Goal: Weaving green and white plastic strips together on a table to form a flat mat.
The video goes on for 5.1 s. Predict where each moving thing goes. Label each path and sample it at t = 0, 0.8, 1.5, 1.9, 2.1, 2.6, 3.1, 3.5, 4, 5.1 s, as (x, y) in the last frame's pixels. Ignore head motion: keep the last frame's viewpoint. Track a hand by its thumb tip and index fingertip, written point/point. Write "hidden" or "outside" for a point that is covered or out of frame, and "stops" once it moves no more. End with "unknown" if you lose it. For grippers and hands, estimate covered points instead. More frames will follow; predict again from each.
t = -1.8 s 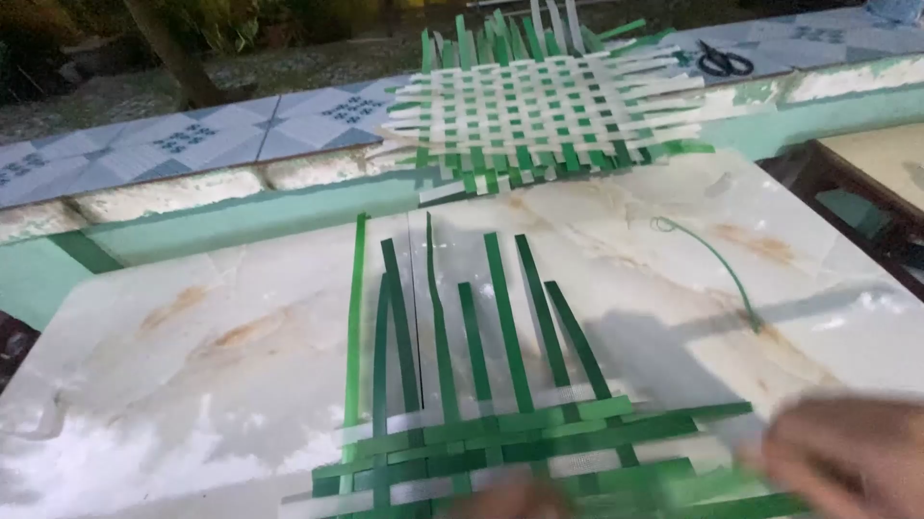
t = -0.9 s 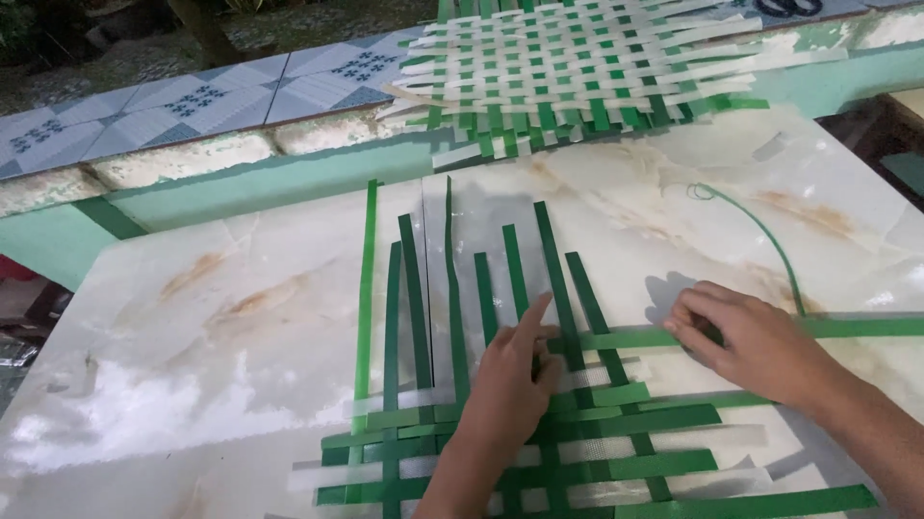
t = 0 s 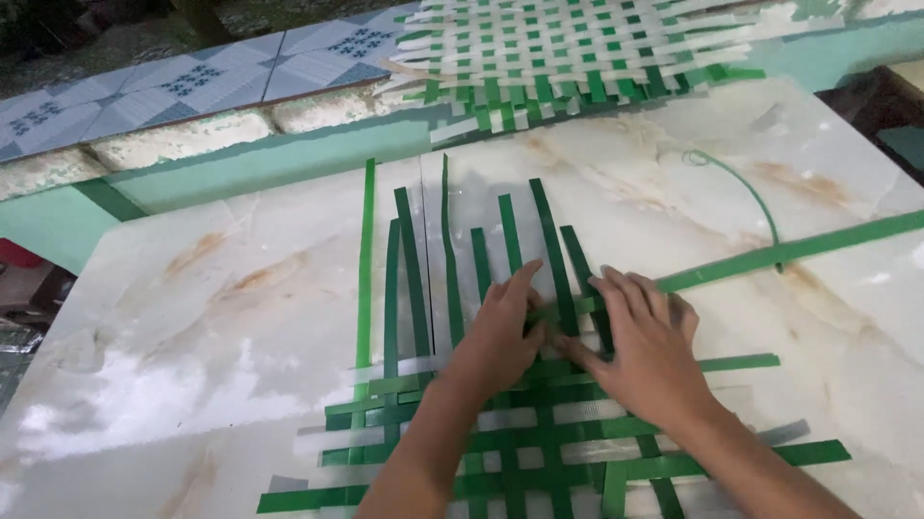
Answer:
long green plastic strip: (751, 261) (719, 274) (701, 281) (693, 293) (690, 294) (712, 293) (700, 296) (697, 294) (696, 297) (685, 300)
left hand: (541, 328)/(542, 263) (489, 277)/(470, 245) (517, 324)/(473, 285) (467, 308)/(476, 271) (475, 336)/(486, 277) (477, 334)/(488, 277) (480, 339)/(491, 287) (479, 339)/(492, 295) (477, 335)/(492, 294) (471, 333)/(486, 295)

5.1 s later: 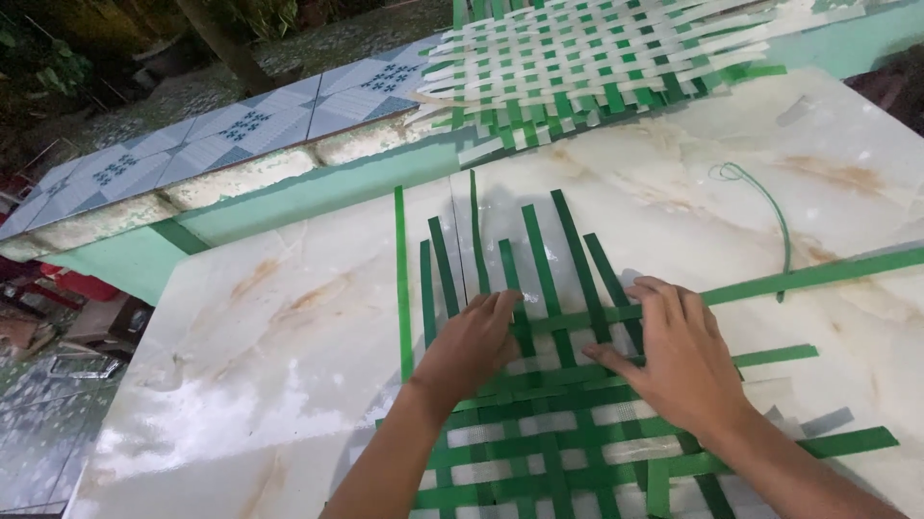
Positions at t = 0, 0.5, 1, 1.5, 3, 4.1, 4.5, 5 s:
long green plastic strip: (715, 296) (710, 295) (710, 295) (701, 298) (704, 295) (688, 296) (686, 303) (666, 308)
left hand: (507, 338)/(519, 302) (502, 338)/(518, 290) (522, 392)/(498, 324) (505, 349)/(505, 312) (492, 351)/(516, 295) (536, 395)/(496, 322) (515, 397)/(473, 328) (492, 391)/(426, 322)

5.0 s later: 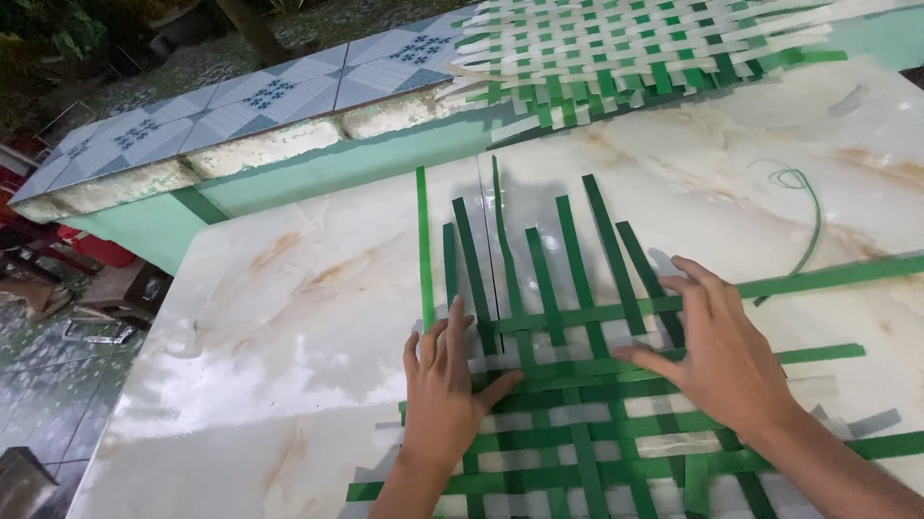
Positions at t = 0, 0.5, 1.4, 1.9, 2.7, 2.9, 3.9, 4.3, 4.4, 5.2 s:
long green plastic strip: (707, 298) (704, 296) (679, 297) (660, 301) (656, 301) stops
left hand: (520, 374)/(457, 301) (518, 374)/(443, 298) (519, 368)/(443, 302) (509, 359)/(403, 307) (429, 315)/(374, 290) (440, 323)/(389, 283) (436, 343)/(427, 314) (434, 345)/(422, 308) (433, 341)/(422, 308) (406, 402)/(416, 331)

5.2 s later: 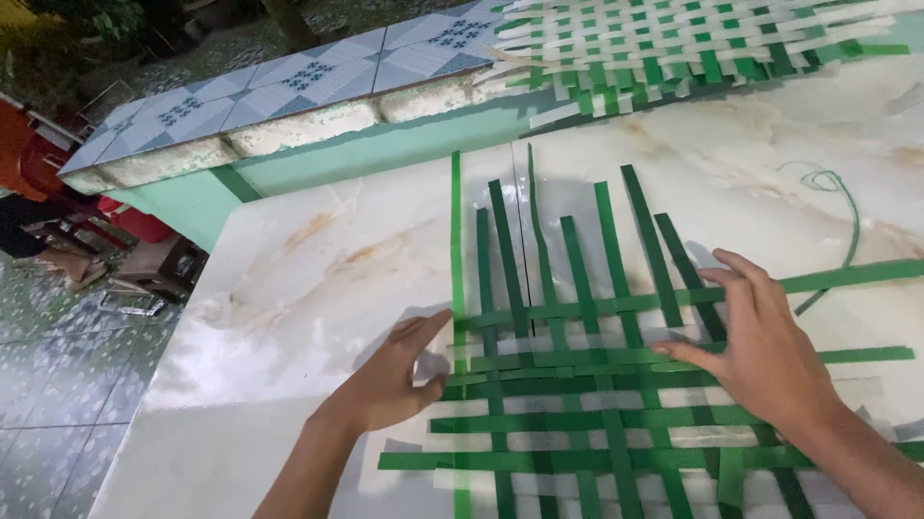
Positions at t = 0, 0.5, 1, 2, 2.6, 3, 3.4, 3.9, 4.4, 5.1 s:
long green plastic strip: (693, 296) (691, 295) (691, 296) (673, 298) (667, 299) (660, 313) (663, 317) (665, 321) (660, 319) (631, 315)
left hand: (440, 380)/(451, 312) (458, 425)/(455, 318) (467, 424)/(447, 304) (470, 427)/(430, 297) (471, 427)/(449, 292) (469, 426)/(451, 308) (467, 428)/(451, 309) (468, 426)/(444, 300) (470, 400)/(411, 332) (747, 446)/(678, 331)
right hand: (660, 355)/(705, 274) (656, 353)/(704, 273) (655, 357)/(703, 275) (659, 351)/(700, 271) (659, 351)/(695, 270) (656, 353)/(696, 270) (653, 351)/(704, 263) (652, 351)/(707, 263) (840, 246)/(756, 247) (803, 315)/(785, 286)

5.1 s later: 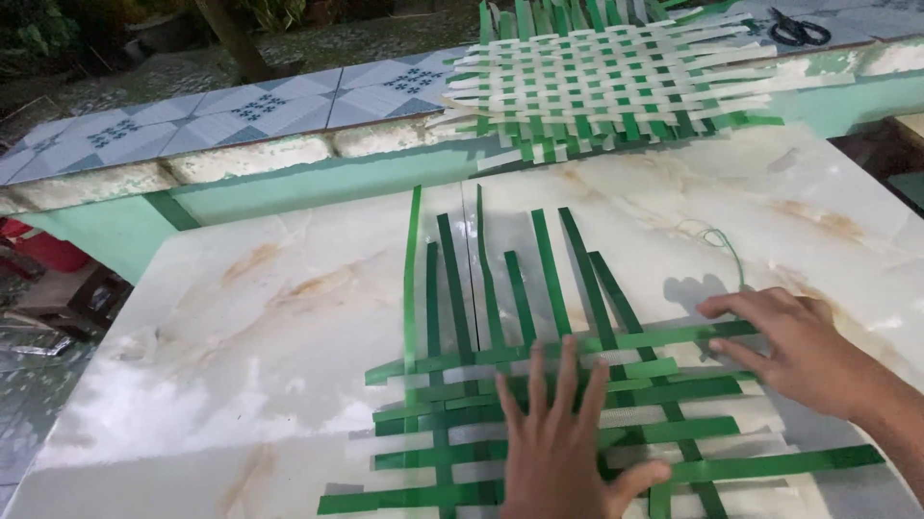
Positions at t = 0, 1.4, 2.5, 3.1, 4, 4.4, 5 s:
left hand: (670, 465)/(610, 360) (647, 431)/(579, 340) (546, 413)/(503, 366) (526, 400)/(502, 369) (540, 414)/(501, 365) outside/(523, 363) (551, 459)/(517, 359)
right hand: (713, 343)/(698, 317) (663, 362)/(651, 314) (582, 414)/(608, 346) (598, 402)/(610, 354) (600, 408)/(610, 344) outside/(590, 349) (594, 435)/(584, 313)

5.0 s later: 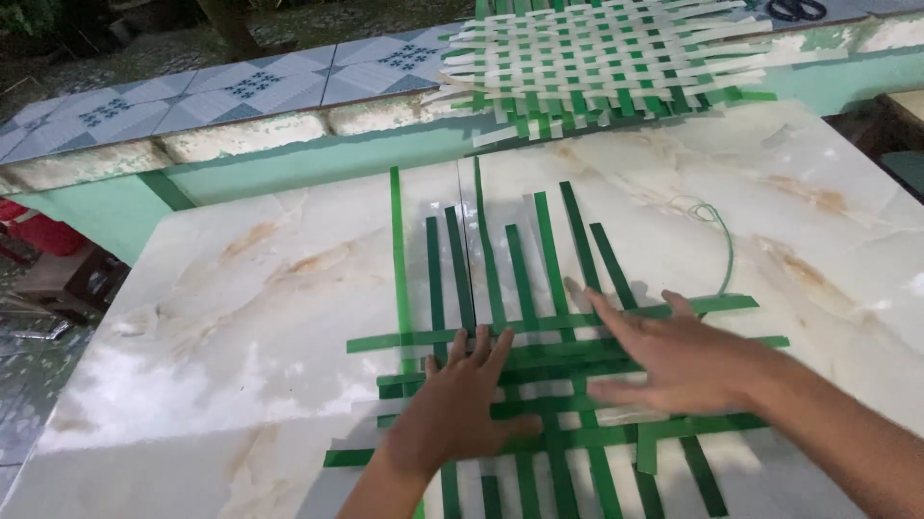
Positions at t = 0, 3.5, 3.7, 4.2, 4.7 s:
left hand: (542, 421)/(511, 330) (476, 406)/(428, 352) (547, 396)/(489, 336) (533, 389)/(506, 348) (535, 395)/(489, 343)
right hand: (583, 397)/(576, 284) (734, 377)/(740, 338) (572, 400)/(590, 319) (567, 412)/(576, 342) (564, 411)/(580, 336)

